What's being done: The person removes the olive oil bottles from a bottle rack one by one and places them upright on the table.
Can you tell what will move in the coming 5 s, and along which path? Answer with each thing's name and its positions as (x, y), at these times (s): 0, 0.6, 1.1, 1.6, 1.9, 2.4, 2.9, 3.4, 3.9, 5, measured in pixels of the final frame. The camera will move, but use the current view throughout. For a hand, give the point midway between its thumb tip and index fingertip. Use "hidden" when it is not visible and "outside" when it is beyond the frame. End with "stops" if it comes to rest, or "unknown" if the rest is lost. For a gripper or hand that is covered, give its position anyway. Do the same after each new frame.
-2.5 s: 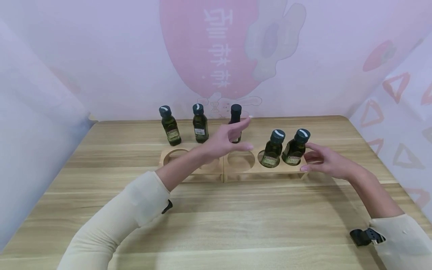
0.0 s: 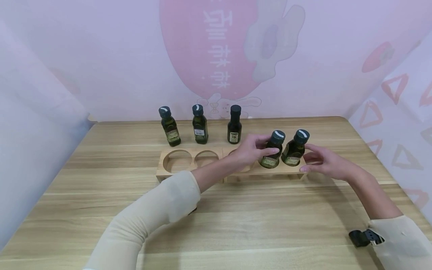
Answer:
green olive oil bottle: (273, 150) (273, 150) (273, 150) (273, 150) (273, 150) (274, 150) (274, 148) (274, 148) (274, 146) (273, 130)
left hand: (270, 144) (271, 144) (271, 144) (272, 144) (272, 144) (271, 142) (273, 140) (273, 138) (273, 135) (272, 119)

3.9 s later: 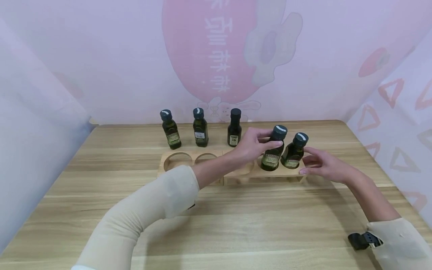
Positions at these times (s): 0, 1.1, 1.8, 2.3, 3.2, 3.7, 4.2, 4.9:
green olive oil bottle: (273, 149) (272, 132) (271, 128) (269, 126) (265, 126) stops
left hand: (273, 137) (271, 122) (270, 117) (269, 116) (264, 117) stops

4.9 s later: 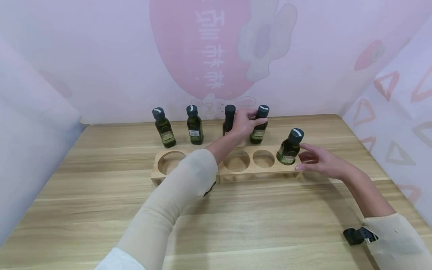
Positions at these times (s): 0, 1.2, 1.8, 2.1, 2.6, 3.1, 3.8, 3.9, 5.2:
left hand: (257, 116) (256, 114) (248, 121) (248, 127) (240, 137) (210, 143) (166, 154) (163, 155) (153, 163)

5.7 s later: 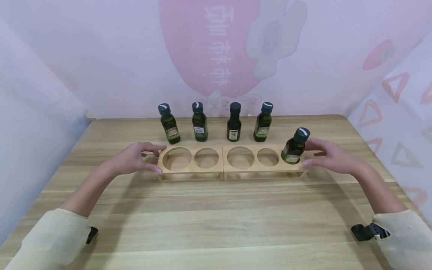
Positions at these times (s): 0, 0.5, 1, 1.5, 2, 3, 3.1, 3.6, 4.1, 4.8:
right hand: (290, 153) (287, 142) (284, 141) (283, 141) (283, 141) (283, 141) (283, 141) (286, 138) (287, 136) (290, 131)

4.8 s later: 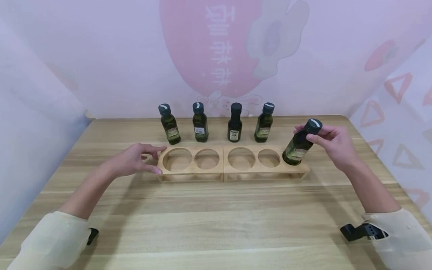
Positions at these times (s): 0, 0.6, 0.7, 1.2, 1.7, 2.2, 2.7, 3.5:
green olive oil bottle: (302, 143) (306, 133) (306, 131) (305, 127) (305, 123) (299, 121) (295, 121) (292, 124)
right hand: (292, 132) (297, 122) (297, 120) (296, 115) (294, 111) (288, 110) (284, 110) (282, 114)

